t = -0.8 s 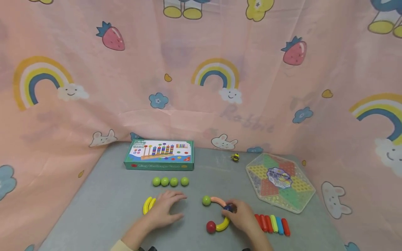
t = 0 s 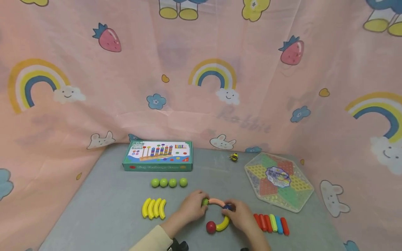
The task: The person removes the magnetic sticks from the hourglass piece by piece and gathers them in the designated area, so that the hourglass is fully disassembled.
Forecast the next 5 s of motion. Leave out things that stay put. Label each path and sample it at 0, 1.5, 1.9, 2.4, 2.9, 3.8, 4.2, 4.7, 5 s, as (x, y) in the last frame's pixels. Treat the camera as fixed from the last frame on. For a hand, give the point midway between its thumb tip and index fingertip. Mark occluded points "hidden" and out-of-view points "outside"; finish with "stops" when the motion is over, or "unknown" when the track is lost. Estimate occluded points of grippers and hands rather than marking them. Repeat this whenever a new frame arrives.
green magnetic ball: (205, 202) (191, 182) stops
pink curved magnetic stick: (216, 202) (213, 204) (206, 201) (202, 205) (180, 201) (166, 208) stops
dark blue magnetic ball: (227, 208) (222, 207) (223, 207) (222, 207) (219, 207) (216, 205) (211, 209) (208, 210) (205, 214)
yellow curved magnetic stick: (224, 224) (223, 223) (222, 223) (222, 223) (222, 219) (225, 215) (222, 212) stops
red magnetic ball: (211, 227) (212, 231) (211, 229) (211, 229) (214, 231) (224, 231) (229, 228) stops
left hand: (214, 202) (217, 203) (210, 203) (212, 206) (193, 200) (184, 207) (211, 207) (217, 212) (214, 216)
right hand: (228, 207) (226, 205) (227, 205) (228, 206) (227, 217) (230, 218) (228, 215) stops

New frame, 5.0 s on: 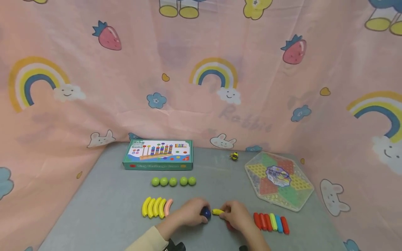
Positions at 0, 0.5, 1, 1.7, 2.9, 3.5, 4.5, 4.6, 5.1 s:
dark blue magnetic ball: (205, 213) (202, 180) (200, 180) stops
yellow curved magnetic stick: (220, 212) (219, 212) (219, 212) (222, 214) (210, 212) (207, 215) (178, 208) (177, 208) (174, 210)
red magnetic ball: (229, 224) (229, 225) (229, 226) (231, 224) (226, 213) stops
left hand: (214, 215) (211, 179) (209, 180) (223, 201) (215, 216) (218, 217) (190, 207) (189, 207) (186, 210)
right hand: (226, 214) (226, 213) (226, 213) (234, 225) (230, 214) stops

